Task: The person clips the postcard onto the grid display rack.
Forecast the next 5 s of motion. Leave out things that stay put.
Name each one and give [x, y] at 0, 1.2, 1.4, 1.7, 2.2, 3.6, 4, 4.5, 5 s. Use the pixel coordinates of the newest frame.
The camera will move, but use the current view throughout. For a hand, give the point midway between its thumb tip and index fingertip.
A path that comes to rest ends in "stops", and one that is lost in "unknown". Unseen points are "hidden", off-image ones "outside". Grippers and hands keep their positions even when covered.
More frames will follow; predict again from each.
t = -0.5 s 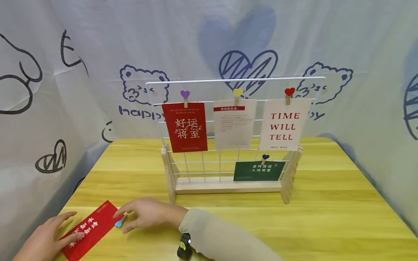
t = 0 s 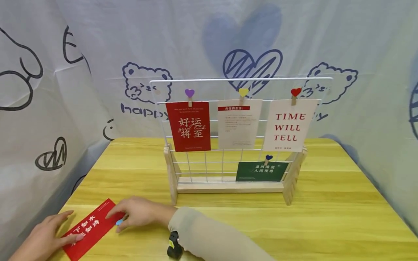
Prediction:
red horizontal postcard with two lines of white Chinese text: [92, 229] [89, 228] [90, 229] [91, 229] [91, 227] [104, 210] [117, 209] [139, 207] [161, 199]
wooden clip with light blue heart: [121, 221] [124, 222] [126, 221] [131, 220] [139, 214] [167, 198] [176, 195] [183, 190] [193, 184]
left hand: [83, 223] [80, 230] [79, 231] [80, 231] [80, 228] [91, 200] [105, 198] [125, 195] [146, 188]
right hand: [116, 221] [123, 222] [125, 222] [129, 219] [137, 214] [163, 199] [173, 192] [182, 185] [191, 179]

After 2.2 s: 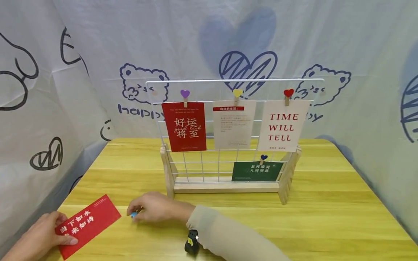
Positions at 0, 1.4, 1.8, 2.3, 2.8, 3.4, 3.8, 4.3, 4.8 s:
red horizontal postcard with two lines of white Chinese text: [88, 225] [99, 208] [112, 206] [133, 203] [154, 196] [177, 188] [189, 181] [200, 176] [204, 173]
wooden clip with light blue heart: [135, 214] [163, 197] [172, 195] [179, 189] [189, 183] [198, 175] [204, 171] [211, 162] [214, 159]
left hand: [76, 228] [88, 200] [101, 198] [121, 195] [142, 187] [163, 180] [176, 173] [187, 168] [191, 165]
right hand: [133, 214] [160, 199] [169, 192] [178, 184] [187, 178] [196, 171] [201, 165] [208, 157] [211, 154]

